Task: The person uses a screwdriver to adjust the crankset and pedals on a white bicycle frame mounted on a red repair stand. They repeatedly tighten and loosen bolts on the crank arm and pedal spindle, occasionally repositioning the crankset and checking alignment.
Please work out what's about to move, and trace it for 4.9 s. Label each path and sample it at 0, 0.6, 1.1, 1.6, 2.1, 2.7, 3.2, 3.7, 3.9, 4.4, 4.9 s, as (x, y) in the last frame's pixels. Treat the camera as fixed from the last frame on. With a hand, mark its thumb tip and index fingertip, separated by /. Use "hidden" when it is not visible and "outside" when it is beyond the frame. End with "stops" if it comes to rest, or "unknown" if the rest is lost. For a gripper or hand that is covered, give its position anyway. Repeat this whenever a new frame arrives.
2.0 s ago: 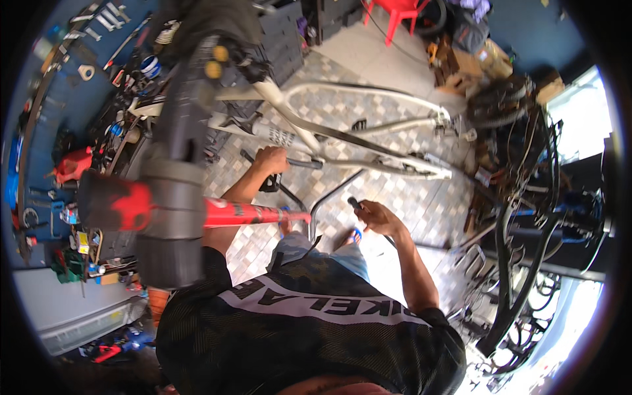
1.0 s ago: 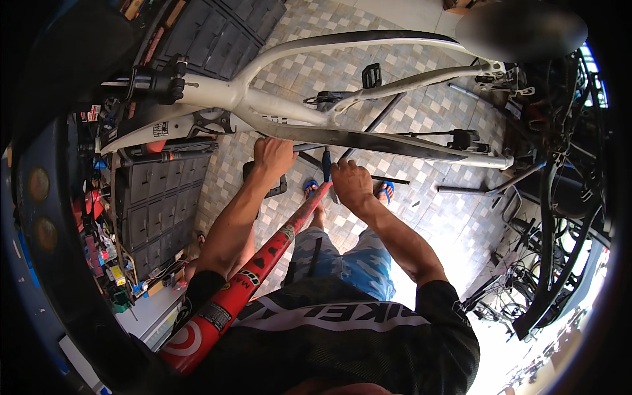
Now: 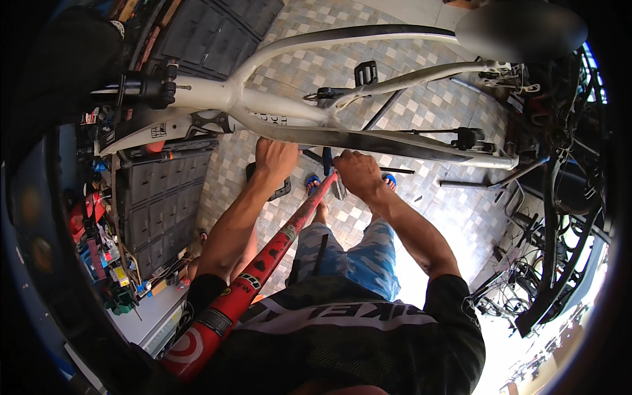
black crankset with pedals: (304, 145) (303, 144) (293, 144) (303, 144) (312, 141) (308, 140) (321, 135) (324, 135) (323, 133) (328, 126) (330, 132)
left hand: (300, 153)/(296, 133) (301, 149)/(289, 140) (298, 149)/(283, 141) (295, 153)/(281, 147) (312, 150)/(294, 147) (312, 148)/(294, 144) (322, 142)/(313, 140) (324, 143)/(317, 142) (326, 143)/(322, 140) (340, 136)/(328, 147) (327, 161)/(324, 163)
right hand: (343, 169)/(344, 165) (367, 175)/(384, 173) (375, 170)/(382, 166) (375, 174)/(382, 172) (366, 173)/(378, 170) (357, 174)/(374, 168) (353, 168)/(368, 167) (353, 173)/(370, 169) (345, 173)/(362, 167) (336, 164)/(351, 162) (324, 167)/(324, 160)

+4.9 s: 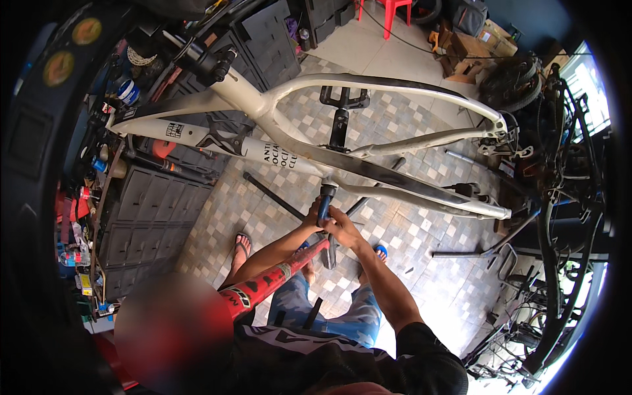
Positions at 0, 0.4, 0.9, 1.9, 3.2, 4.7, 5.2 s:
blue T-handle hex wrench: (324, 208) (319, 211) (319, 221) (450, 267) (421, 219) stops
black crankset with pedals: (328, 190) (323, 196) (324, 194) (357, 217) (316, 184) (319, 185) (322, 183)
left hand: (322, 218)/(318, 221) (304, 246)/(299, 245) (300, 247)/(298, 243) (367, 236)/(372, 230) (307, 198)/(307, 185) stops
right hand: (319, 220)/(320, 215) (310, 215)/(315, 207) (307, 224)/(309, 216) (447, 276)/(431, 215) (388, 206)/(409, 179) stops

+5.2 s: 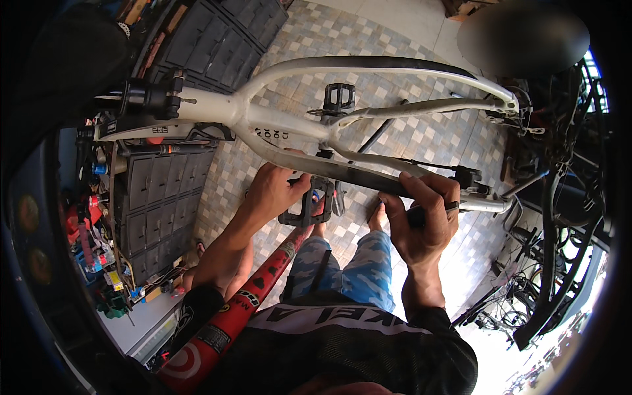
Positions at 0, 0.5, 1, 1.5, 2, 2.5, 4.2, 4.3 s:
blue T-handle hex wrench: (417, 216) (417, 215) (418, 215) (384, 248) (418, 234) (457, 217) (469, 45) (466, 40)
black crankset with pedals: (314, 181) (315, 181) (310, 179) (284, 158) (345, 136) stops
left hand: (304, 176)/(307, 163) (308, 178)/(307, 161) (302, 174)/(299, 158) (252, 161)/(251, 152) (290, 233)/(283, 224) (469, 173)/(460, 167) (356, 225)/(328, 275) (367, 194)/(336, 244)
right hand: (384, 197)/(405, 175) (385, 196)/(406, 175) (384, 194)/(406, 173) (360, 246)/(364, 221) (401, 230)/(405, 222) (456, 201)/(457, 195) (459, 41)/(456, 41) (456, 38)/(453, 38)

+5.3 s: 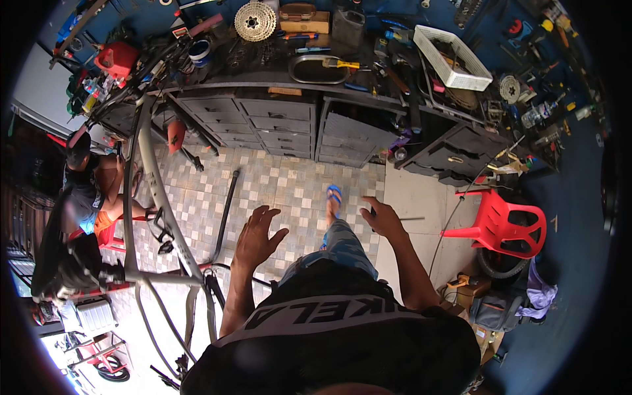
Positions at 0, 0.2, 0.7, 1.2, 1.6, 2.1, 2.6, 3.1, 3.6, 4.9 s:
blue T-handle hex wrench: (373, 212) (353, 160) hidden hidden hidden hidden hidden hidden hidden (382, 85)
bicycle chain: (267, 57) (267, 57) (267, 57) (267, 57) (267, 57) (265, 55) (261, 58) (253, 56) (255, 48) (255, 54)
left hand: (286, 232)/(277, 210) (279, 204)/(271, 187) (246, 146)/(238, 136) (255, 108)/(251, 101) (254, 81)/(252, 77) (285, 62)/(280, 46) (273, 63)/(268, 48) (251, 58)/(250, 54) (269, 57)/(270, 49) (259, 61)/(253, 47)
right hand: (362, 213)/(364, 201) (340, 161)/(341, 135) (355, 74)/(342, 59) (391, 78)/(384, 71) (386, 95)/(386, 90) (377, 85)/(372, 73) (373, 78)/(371, 68) (370, 80)/(367, 70) (364, 81)/(363, 70) (381, 83)/(381, 74)

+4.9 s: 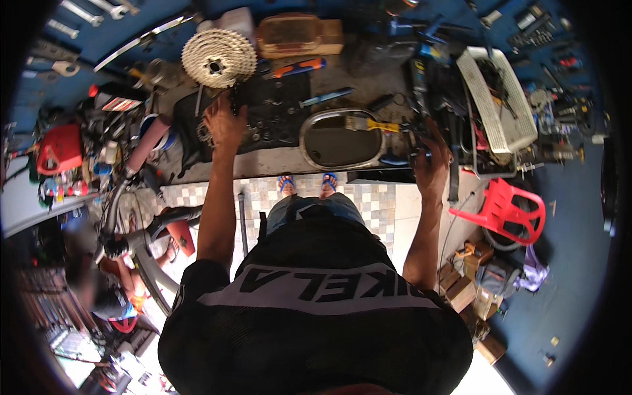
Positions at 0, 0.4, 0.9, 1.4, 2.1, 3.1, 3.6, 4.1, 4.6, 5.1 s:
blue T-handle hex wrench: (422, 148) (422, 148) (422, 148) (422, 148) (422, 148) (422, 148) (422, 148) (422, 148) (417, 150) (459, 133)
bicycle chain: (235, 102) (259, 105) stops
left hand: (244, 110)/(228, 90) (269, 117)/(261, 102) (279, 129)/(273, 118) (286, 130)/(281, 121) (297, 135)/(293, 125) (304, 139)/(301, 130) (306, 140)/(302, 130) (304, 140)/(300, 131) (307, 141)/(303, 132) (301, 144)/(296, 135)
right hand: (425, 152)/(427, 139) (442, 164)/(447, 151) (444, 174)/(440, 167) (436, 167)/(438, 150) (445, 168)/(447, 150) (440, 161)/(440, 154) (441, 161)/(441, 148) (439, 156)/(439, 139) (419, 155)/(414, 141) (453, 128)/(457, 115)

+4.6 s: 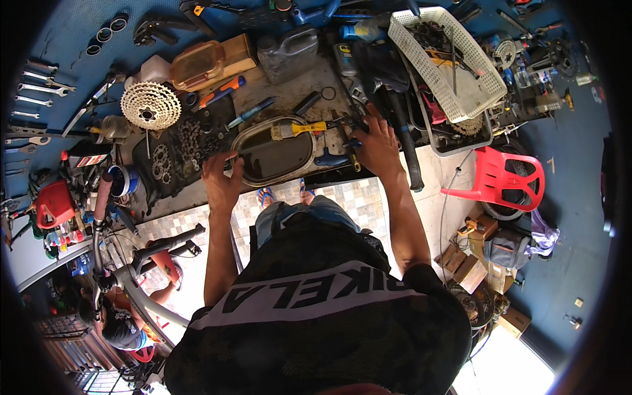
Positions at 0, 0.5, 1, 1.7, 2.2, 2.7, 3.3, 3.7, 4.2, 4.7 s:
blue T-handle hex wrench: (355, 142) (398, 112) (390, 117) (383, 117) (383, 117) (383, 117) (383, 117) (383, 117) hidden hidden
yellow-handled paintbrush: (299, 128) (299, 128) (299, 128) (297, 129) (292, 142) stops
left hand: (238, 161)/(233, 154) (234, 166)/(228, 158) (235, 166)/(229, 159) (238, 173)/(231, 165) (239, 178)/(233, 177) (239, 172)/(234, 175) (233, 170)/(228, 172) (226, 173)/(221, 174) (234, 185)/(225, 193) (229, 222)/(224, 227)
right hand: (364, 146)/(354, 133) (396, 107)/(398, 91) (397, 110)/(411, 90) (325, 126)/(324, 114) (316, 157)/(316, 145) (356, 138)/(357, 128) (379, 131)/(380, 124) (391, 114)/(393, 108) (362, 102)/(362, 93) (369, 99)/(372, 90)

